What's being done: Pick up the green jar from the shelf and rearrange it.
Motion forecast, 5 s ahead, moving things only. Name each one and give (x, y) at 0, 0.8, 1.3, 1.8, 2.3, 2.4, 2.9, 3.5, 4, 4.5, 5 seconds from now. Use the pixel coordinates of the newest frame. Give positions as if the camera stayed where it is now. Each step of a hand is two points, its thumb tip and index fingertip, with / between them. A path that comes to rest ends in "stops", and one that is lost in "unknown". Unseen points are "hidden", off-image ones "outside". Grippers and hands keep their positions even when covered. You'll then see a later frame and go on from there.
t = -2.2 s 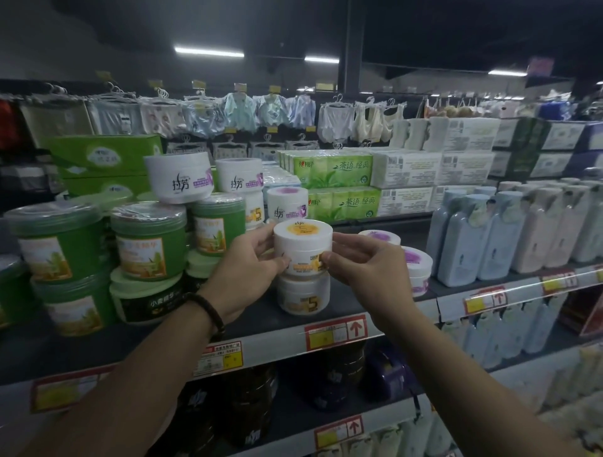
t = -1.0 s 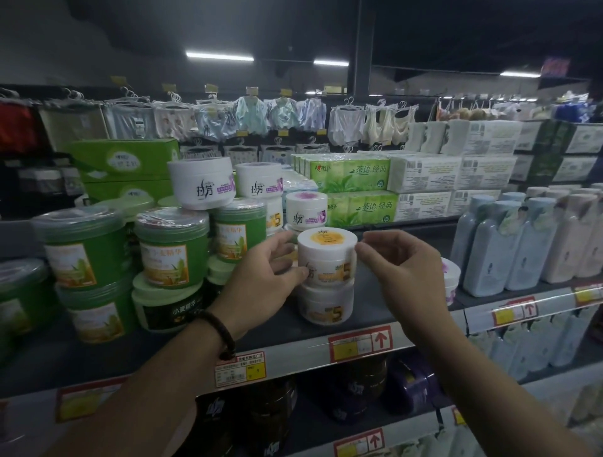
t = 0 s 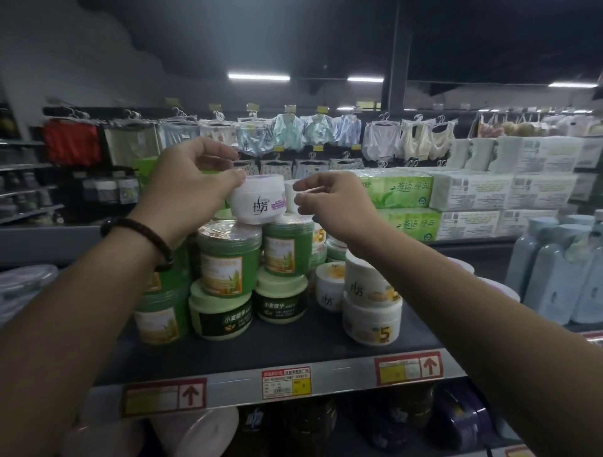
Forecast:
white jar with purple label: (258, 199) (258, 198) (258, 198) (261, 188) (311, 174) (326, 174) (405, 188) (467, 215) (480, 228) (488, 241) (477, 261)
left hand: (243, 171)/(239, 157) (263, 187)/(235, 166) (265, 194)/(241, 170) (265, 185)/(244, 157) (316, 170)/(297, 141) (332, 170)/(314, 142) (422, 187)/(397, 154) (494, 213)/(473, 184) (499, 225)/(488, 199) (514, 246)/(497, 201) (504, 267)/(481, 230)
right hand: (302, 198)/(296, 195) (275, 189)/(282, 182) (275, 191)/(283, 182) (278, 181)/(288, 168) (334, 168)/(338, 158) (351, 168)/(354, 158) (436, 184)/(439, 171) (508, 213)/(513, 199) (530, 225)/(531, 212) (545, 237)/(544, 226) (537, 256)/(525, 243)

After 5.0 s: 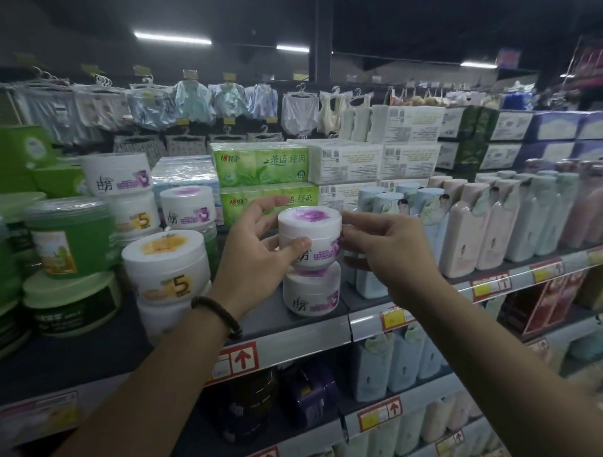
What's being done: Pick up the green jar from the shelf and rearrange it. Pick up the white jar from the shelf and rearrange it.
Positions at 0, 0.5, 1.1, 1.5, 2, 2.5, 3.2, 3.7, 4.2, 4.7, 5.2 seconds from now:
white jar with purple label: (310, 236) (309, 244) (313, 245) (314, 246) (309, 254) stops
white jar with purple label: (116, 173) (116, 173) (116, 173) (116, 173) (116, 173) (116, 173) (116, 173) (116, 173) (123, 176) (120, 174) (127, 161)
left hand: (308, 243)/(290, 204) (305, 253)/(290, 217) (309, 258)/(297, 215) (300, 255)/(291, 208) (265, 240)/(264, 200) (140, 156)/(132, 118) (67, 136)/(64, 117) (108, 160)/(87, 160) (129, 178)/(111, 174) (128, 174)/(106, 162) (134, 157)/(114, 134)
right hand: (348, 228)/(338, 215) (348, 242)/(333, 225) (356, 253)/(342, 226) (362, 239)/(350, 223) (341, 195)/(331, 187) (267, 164)/(256, 165) (139, 141)/(139, 147) (123, 157)/(146, 157) (116, 164)/(139, 164) (121, 165)/(140, 167) (121, 149)/(143, 151)

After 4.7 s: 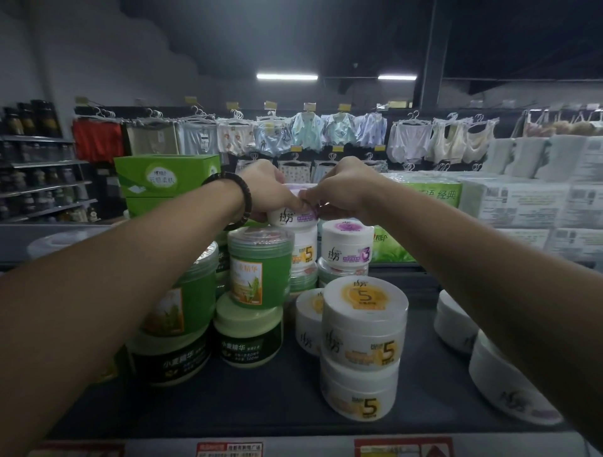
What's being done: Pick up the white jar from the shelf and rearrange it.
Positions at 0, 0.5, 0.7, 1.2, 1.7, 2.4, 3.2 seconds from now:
white jar with purple label: (294, 206) (305, 195) (326, 190) (387, 210) (431, 246) (453, 291) (443, 325)
left hand: (309, 209)/(291, 196) (324, 193)/(298, 169) (343, 188)/(315, 167) (413, 217)/(372, 203) (474, 258)/(416, 244) (495, 304)/(429, 280) (477, 340)/(446, 305)
right hand: (301, 199)/(313, 201) (311, 184)/(325, 187) (334, 176)/(350, 177) (401, 200)/(418, 207) (454, 236)/(464, 218) (487, 288)/(481, 264) (487, 398)/(484, 369)

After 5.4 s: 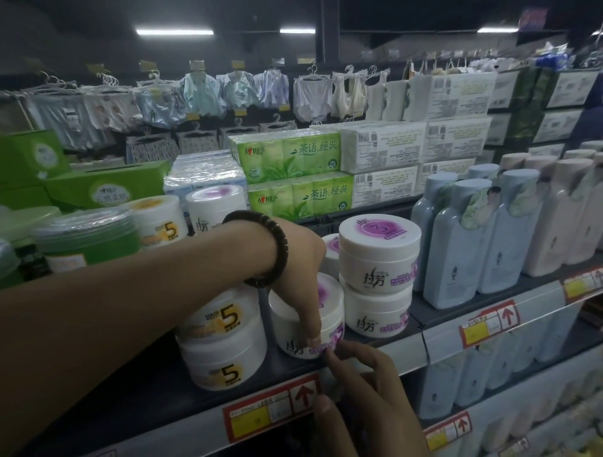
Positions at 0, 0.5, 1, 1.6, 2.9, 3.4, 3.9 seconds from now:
white jar with purple label: (217, 205) (217, 205) (217, 205) (217, 205) (217, 210) (216, 208) (239, 205)

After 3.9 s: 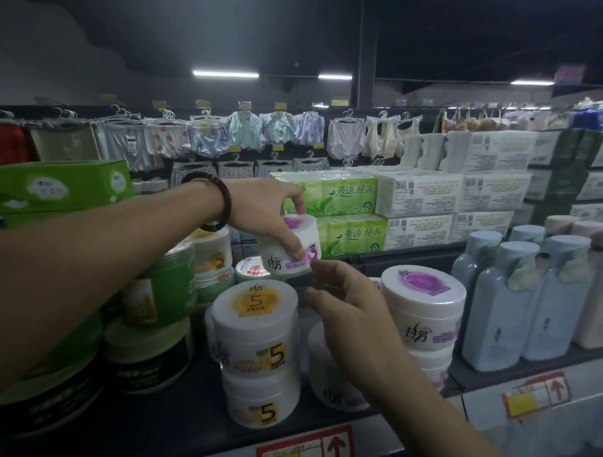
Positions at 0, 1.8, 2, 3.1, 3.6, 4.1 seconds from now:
white jar with purple label: (288, 245) (346, 315) stops
left hand: (303, 253)/(303, 216) (374, 331)/(363, 279) (373, 335)/(365, 282) (377, 338)/(371, 283) (405, 330)/(374, 281) (334, 230)/(302, 247)

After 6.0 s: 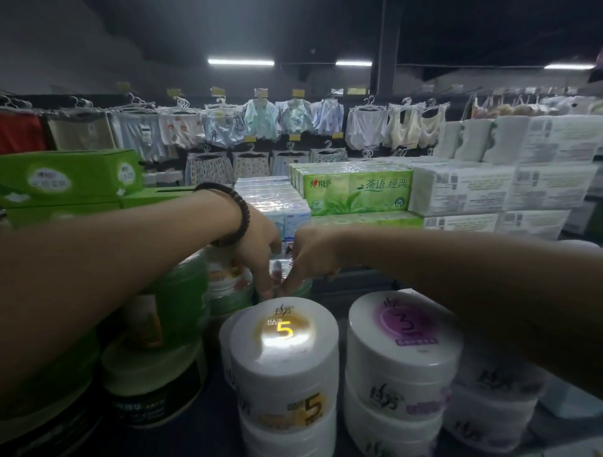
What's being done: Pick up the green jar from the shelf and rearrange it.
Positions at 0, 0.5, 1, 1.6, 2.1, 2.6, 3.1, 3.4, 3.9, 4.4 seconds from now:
green jar with clear lid: (287, 281) (283, 281) (291, 278) (296, 262) (282, 211) (232, 151) outside hidden hidden hidden
left hand: (270, 299)/(276, 255) (262, 298)/(283, 262) (275, 295)/(288, 252) (287, 263)/(292, 218) (289, 206)/(282, 171) (259, 141)/(265, 148) (90, 107)/(147, 114) outside/(43, 99) unknown
right hand: (284, 289)/(308, 267) (274, 297)/(295, 278) (279, 285)/(300, 270) (283, 246)/(301, 239) (275, 178)/(287, 176) (247, 99)/(257, 100) (100, 56)/(111, 50) outside/(19, 47) unknown

